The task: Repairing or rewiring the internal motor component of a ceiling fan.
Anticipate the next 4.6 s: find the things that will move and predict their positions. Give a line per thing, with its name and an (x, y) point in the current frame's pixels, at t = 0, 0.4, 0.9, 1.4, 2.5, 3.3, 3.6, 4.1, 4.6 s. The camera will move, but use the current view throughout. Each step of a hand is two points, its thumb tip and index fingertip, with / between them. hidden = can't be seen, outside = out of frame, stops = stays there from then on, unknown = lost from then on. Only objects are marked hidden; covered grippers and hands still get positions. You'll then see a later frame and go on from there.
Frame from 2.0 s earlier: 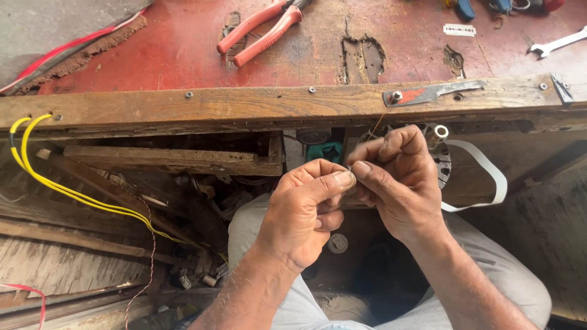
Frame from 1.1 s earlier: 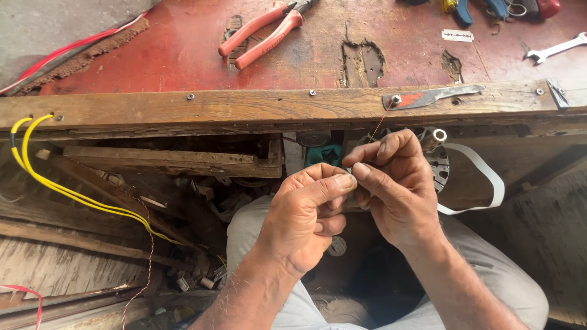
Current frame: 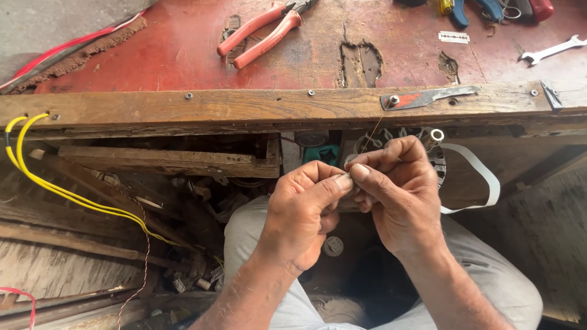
thin copper winding wire: (371, 138) (371, 142) (367, 137) (369, 92) (440, 162) (402, 176) (389, 194) (408, 214) (394, 151)
left hand: (345, 180)/(344, 184) (346, 180)/(344, 182) (335, 170)/(335, 175) (329, 72)/(328, 77) (392, 112)/(378, 110) (387, 192)/(381, 185) (377, 197)/(368, 189) (382, 186)/(372, 180) (389, 93)/(384, 88)
right hand: (366, 167)/(385, 157) (371, 172)/(388, 155) (388, 142)/(405, 144) (407, 95)/(415, 92) (517, 225)/(507, 215) (402, 219)/(426, 198) (393, 202)/(393, 193) (401, 236)/(422, 218) (407, 234)/(396, 226)

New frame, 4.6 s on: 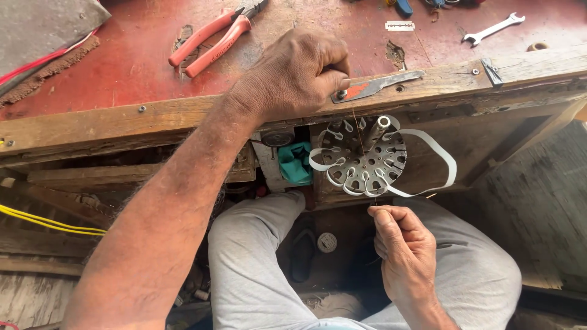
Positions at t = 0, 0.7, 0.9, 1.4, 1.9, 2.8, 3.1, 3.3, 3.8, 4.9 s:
thin copper winding wire: (360, 138) (359, 144) (359, 152) (355, 149) (354, 146) (354, 147) (354, 142) (353, 139) (353, 144) (349, 140)
left hand: (344, 80)/(340, 76) (353, 87)/(345, 92) (372, 87)/(356, 91) (328, 82)/(333, 88) (329, 100)/(341, 88) (354, 70)/(356, 76) (345, 92)/(339, 82) (340, 91)/(328, 88) (324, 82)/(324, 97) (338, 92)/(333, 80)
right hand: (383, 218)/(373, 211) (374, 216)/(366, 211) (375, 216)/(366, 212) (371, 216)/(362, 212) (371, 218)/(363, 215) (367, 214)/(359, 212) (367, 213)/(358, 210) (365, 213)/(357, 210) stops

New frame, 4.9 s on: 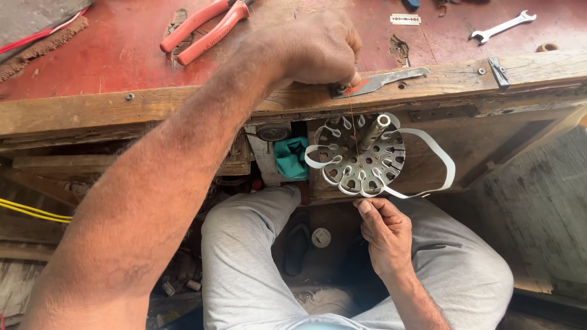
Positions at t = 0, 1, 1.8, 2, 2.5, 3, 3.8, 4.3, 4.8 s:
left hand: (346, 85)/(341, 72) (367, 198)/(366, 188) (361, 193)/(358, 189) (364, 191)/(359, 192) (372, 227)/(387, 237) (372, 177)/(364, 182) (365, 191)/(364, 198) (397, 212)/(390, 227) (394, 209)/(381, 222)
right hand: (365, 207)/(358, 205) (370, 202)/(364, 204) (405, 213)/(395, 207) (410, 206)/(398, 191) (396, 245)/(391, 233) (373, 182)/(368, 183) (407, 198)/(394, 178) (399, 232)/(393, 219) (383, 245)/(383, 228)

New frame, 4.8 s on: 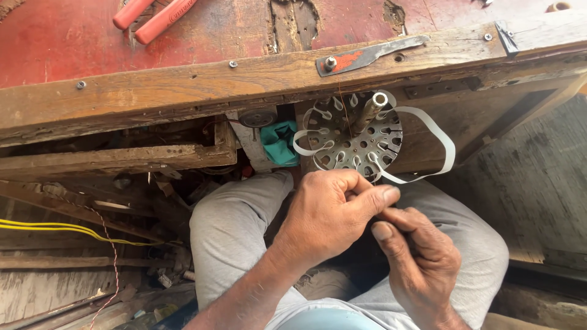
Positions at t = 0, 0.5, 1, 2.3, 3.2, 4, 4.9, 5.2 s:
left hand: (391, 193)/(376, 207) (370, 174)/(357, 190) (356, 172)/(350, 166) (387, 211)/(374, 214) (356, 170)/(350, 163) (368, 218)/(363, 217) (360, 216)/(369, 213) (375, 162)/(365, 169)
right hand: (379, 232)/(378, 213) (367, 162)/(366, 157) (396, 196)/(382, 177) (371, 174)/(365, 163) (387, 190)/(380, 176) (387, 183)/(381, 177) (378, 214)/(373, 203) (371, 193)/(362, 202)

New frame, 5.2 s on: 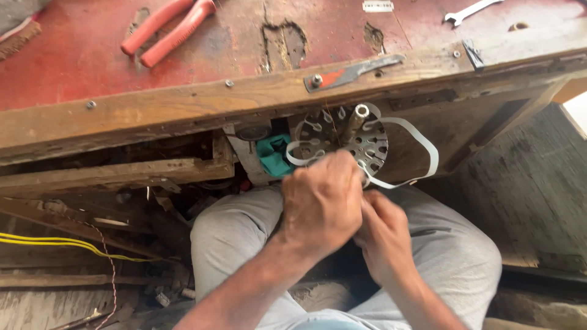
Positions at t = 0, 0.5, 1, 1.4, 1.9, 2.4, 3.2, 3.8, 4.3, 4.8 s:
left hand: (361, 169)/(353, 175) (341, 172)/(336, 171) (362, 214)/(376, 217) (377, 219)/(364, 220) (351, 215)/(358, 223) (375, 222)/(366, 223) (361, 166)/(348, 178) (351, 216)/(355, 224) (370, 210)/(358, 219) (365, 194)/(368, 198)
right hand: (361, 199)/(354, 208) (374, 213)/(363, 209) (367, 243)/(362, 231) (364, 202)/(358, 192) (379, 192)/(367, 183) (363, 202)/(357, 193) (363, 182)/(357, 190) (387, 191)/(372, 175) (370, 205)/(364, 200) (370, 238)/(359, 239)

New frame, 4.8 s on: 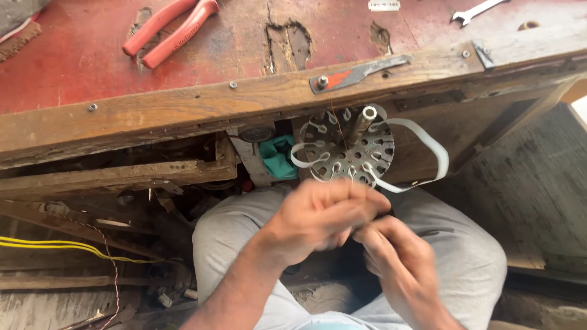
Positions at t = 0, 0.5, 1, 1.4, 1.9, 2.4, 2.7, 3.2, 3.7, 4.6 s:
left hand: (369, 195)/(371, 199) (331, 177)/(328, 182) (362, 165)/(357, 172) (339, 173)/(334, 165) (360, 165)/(354, 175) (344, 184)/(343, 174) (361, 166)/(351, 179) (347, 187)/(348, 178) (367, 192)/(354, 203) (359, 189)/(348, 206)
right hand: (373, 239)/(361, 240) (374, 217)/(364, 213) (356, 187)/(347, 193) (394, 198)/(382, 187) (359, 179)/(348, 177) (389, 188)/(374, 165) (354, 184)/(346, 188) (392, 188)/(379, 171) (370, 181)/(366, 180) (366, 174)/(362, 174)

